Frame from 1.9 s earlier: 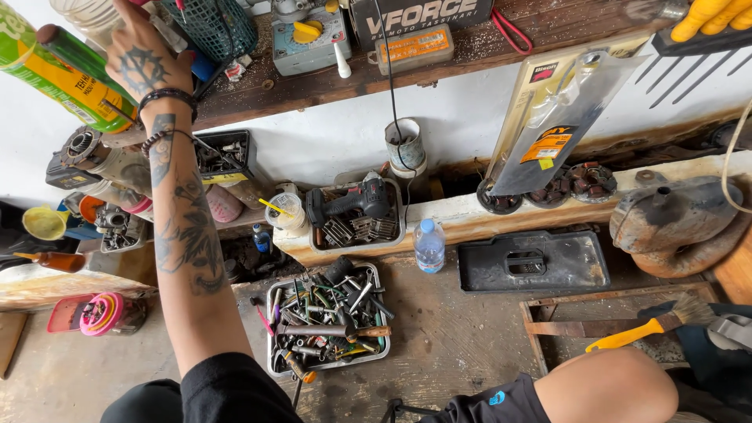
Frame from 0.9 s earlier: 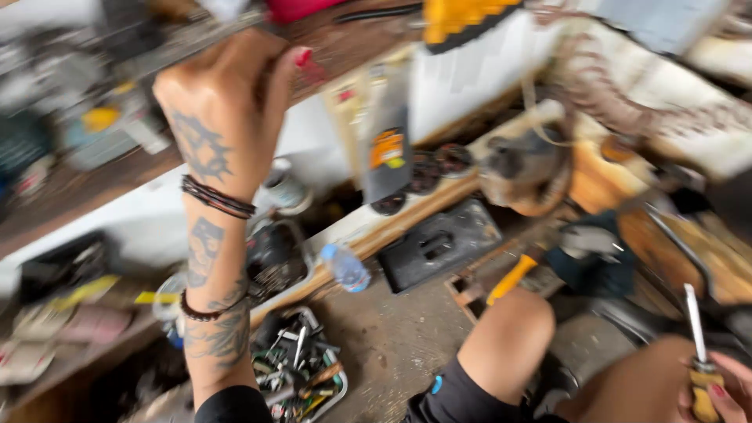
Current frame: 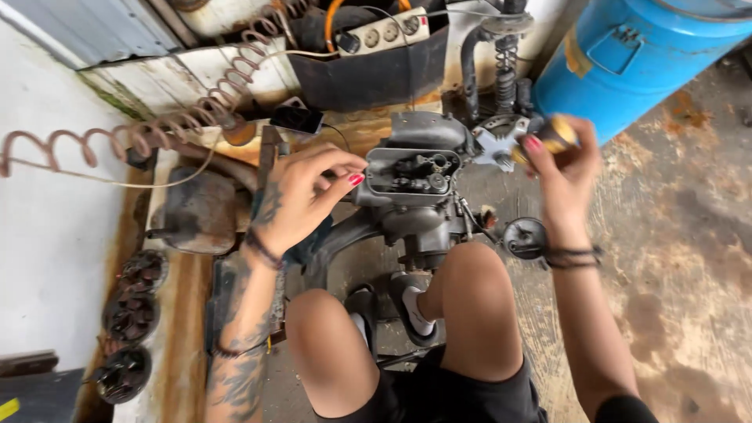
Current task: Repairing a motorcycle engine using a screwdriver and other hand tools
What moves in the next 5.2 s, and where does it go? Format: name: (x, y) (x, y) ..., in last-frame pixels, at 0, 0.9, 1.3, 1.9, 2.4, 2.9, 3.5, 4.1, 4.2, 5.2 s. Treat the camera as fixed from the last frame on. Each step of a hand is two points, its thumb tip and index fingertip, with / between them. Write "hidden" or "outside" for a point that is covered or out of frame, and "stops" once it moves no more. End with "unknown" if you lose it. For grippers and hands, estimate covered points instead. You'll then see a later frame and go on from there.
yellow and black handled screwdriver: (541, 141) (486, 95) (474, 103) (469, 104) (464, 101) (472, 106) (474, 111) (466, 103) (466, 104) (482, 99)
left hand: (359, 177)/(365, 167) (470, 134)/(461, 140) (454, 146)/(457, 140) (455, 146)/(454, 144) (456, 146)/(444, 143) (455, 156)/(448, 148) (461, 159)/(446, 150) (455, 153)/(444, 152) (456, 152)/(443, 151) (454, 153)/(454, 151)
right hand: (528, 138)/(553, 122) (472, 94)/(498, 82) (456, 101)/(493, 89) (460, 112)/(467, 80) (478, 90)/(482, 79) (482, 98)/(479, 86) (489, 101)/(466, 97) (471, 96)/(481, 75) (476, 97)/(471, 86) (493, 85)/(464, 99)

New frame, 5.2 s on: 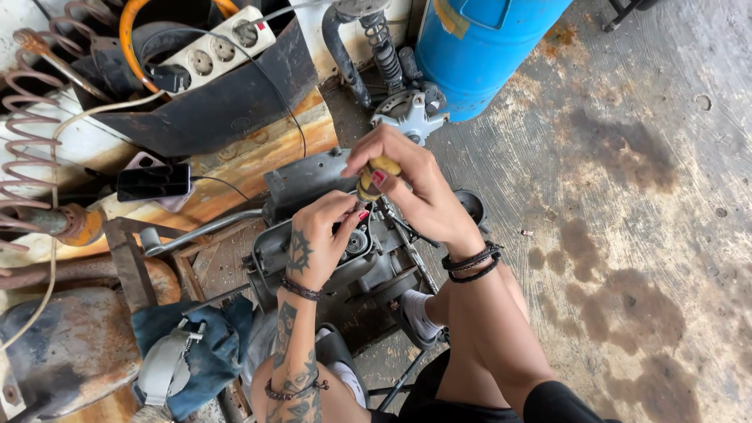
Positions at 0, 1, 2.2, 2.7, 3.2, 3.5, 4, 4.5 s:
yellow and black handled screwdriver: (372, 182) (382, 173) (368, 171) (361, 173) (361, 188) (356, 179) (354, 177) (348, 175)
left hand: (361, 209)/(360, 205) (361, 205)/(367, 200) (369, 203)/(346, 204) (360, 204)/(359, 200) (364, 210)/(359, 210) (368, 205)/(345, 209) stops
right hand: (381, 174)/(348, 175) (366, 168)/(358, 122) (356, 182)/(355, 141) (356, 178)/(367, 146) (376, 166)/(364, 166) (372, 153)/(355, 150) (351, 170)/(343, 139) (353, 159)/(350, 140)

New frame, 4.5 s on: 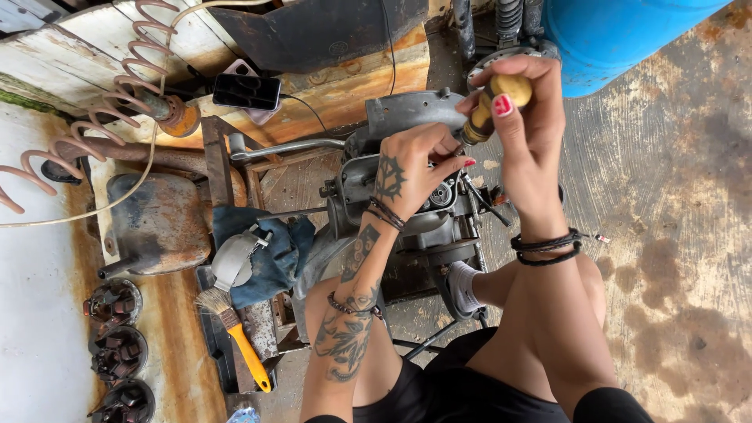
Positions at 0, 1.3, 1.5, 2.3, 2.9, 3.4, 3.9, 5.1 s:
yellow and black handled screwdriver: (485, 115) (497, 125) (495, 124) (485, 127) (493, 128) (476, 118) (472, 126) (82, 228)
left hand: (477, 159)/(447, 155) (456, 154)/(469, 151) (453, 153)/(468, 148) (467, 161)/(451, 154) (462, 160)/(463, 153) (457, 156)/(458, 142) (462, 162)/(445, 155) (151, 213)/(141, 200)
right hand: (501, 97)/(499, 75) (484, 108)/(487, 89) (491, 106)/(490, 88) (505, 113)/(506, 57) (526, 106)/(517, 72) (496, 114)/(493, 68) (511, 111)/(480, 95) (280, 102)/(261, 80)

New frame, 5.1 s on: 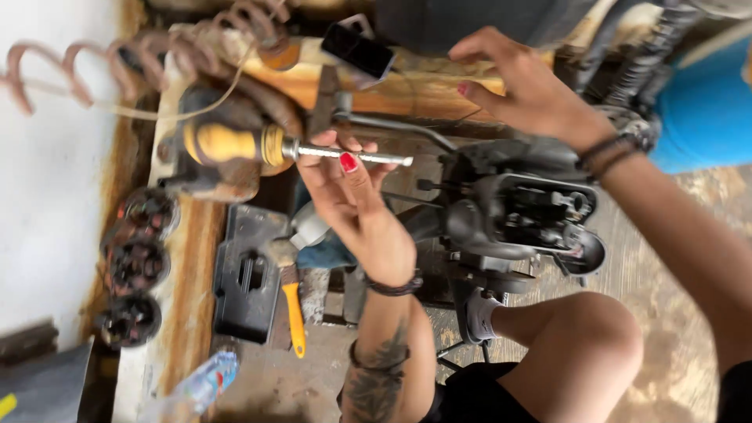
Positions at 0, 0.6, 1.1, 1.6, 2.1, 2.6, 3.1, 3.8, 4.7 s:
yellow and black handled screwdriver: (282, 147) (236, 167) (365, 90) (698, 176) (702, 183) outside outside outside outside
left hand: (354, 158)/(343, 140) (279, 153)/(283, 148) (395, 114)/(411, 101) (631, 202)/(658, 166) (641, 211)/(657, 199) (628, 218)/(650, 212) (660, 227)/(648, 220) (638, 235)/(643, 228) (634, 228)/(637, 225)
right hand: (467, 85)/(458, 56) (395, 74)/(366, 44) unknown

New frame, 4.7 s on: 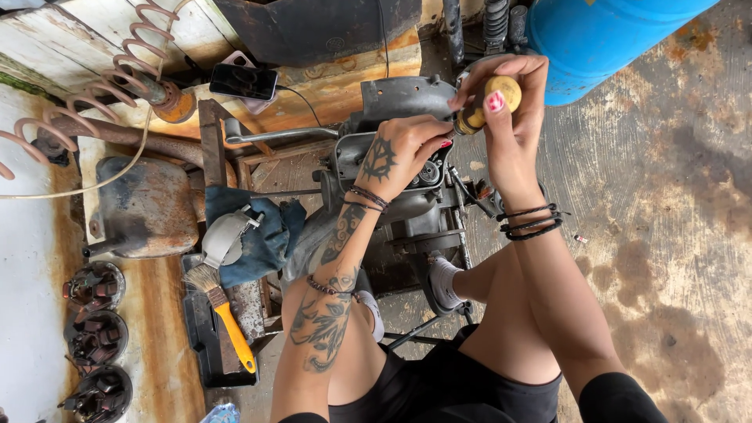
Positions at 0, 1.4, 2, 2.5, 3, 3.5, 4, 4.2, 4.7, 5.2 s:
yellow and black handled screwdriver: (479, 112) (476, 102) (478, 102) (481, 95) (474, 106) (473, 107) (460, 109) (464, 108) (473, 107) (457, 96)
left hand: (451, 136)/(453, 133) (455, 143)/(445, 137) (446, 138)/(451, 130) (446, 138)/(447, 129) (457, 145)/(435, 136) (450, 145)/(443, 140) (452, 151)/(431, 140) (454, 138)/(457, 121) (466, 137)/(439, 132) (450, 139)/(444, 130)
right hand: (493, 93)/(502, 79) (498, 88)/(507, 62) (500, 100)/(495, 75) (520, 70)/(515, 52) (493, 99)/(484, 73) (482, 88)/(484, 72) (462, 101)/(464, 67) (466, 95)/(495, 72) (477, 93)/(502, 58) (470, 96)/(474, 59)

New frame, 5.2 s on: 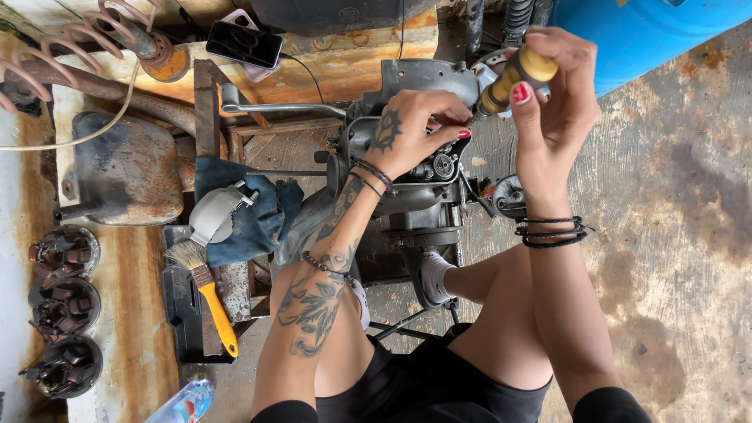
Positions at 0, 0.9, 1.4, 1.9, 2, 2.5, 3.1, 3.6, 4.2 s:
yellow and black handled screwdriver: (505, 86) (507, 87) (510, 95) (506, 97) (505, 98) (507, 96) (494, 100) (494, 105) (506, 98)
left hand: (473, 133)/(468, 122) (486, 132)/(467, 124) (484, 135)/(463, 126) (483, 136)/(464, 126) (479, 135)/(463, 126) (401, 81)/(401, 89) (412, 98)/(403, 103) (460, 135)/(474, 119) (476, 131)/(463, 124)
right hand: (523, 88)/(531, 45) (516, 89)/(555, 49) (522, 90)/(548, 52) (516, 95)/(543, 52) (517, 97)/(541, 54) (535, 81)/(552, 57) (554, 77)/(539, 47) (533, 90)/(542, 63) (552, 80)/(543, 36)

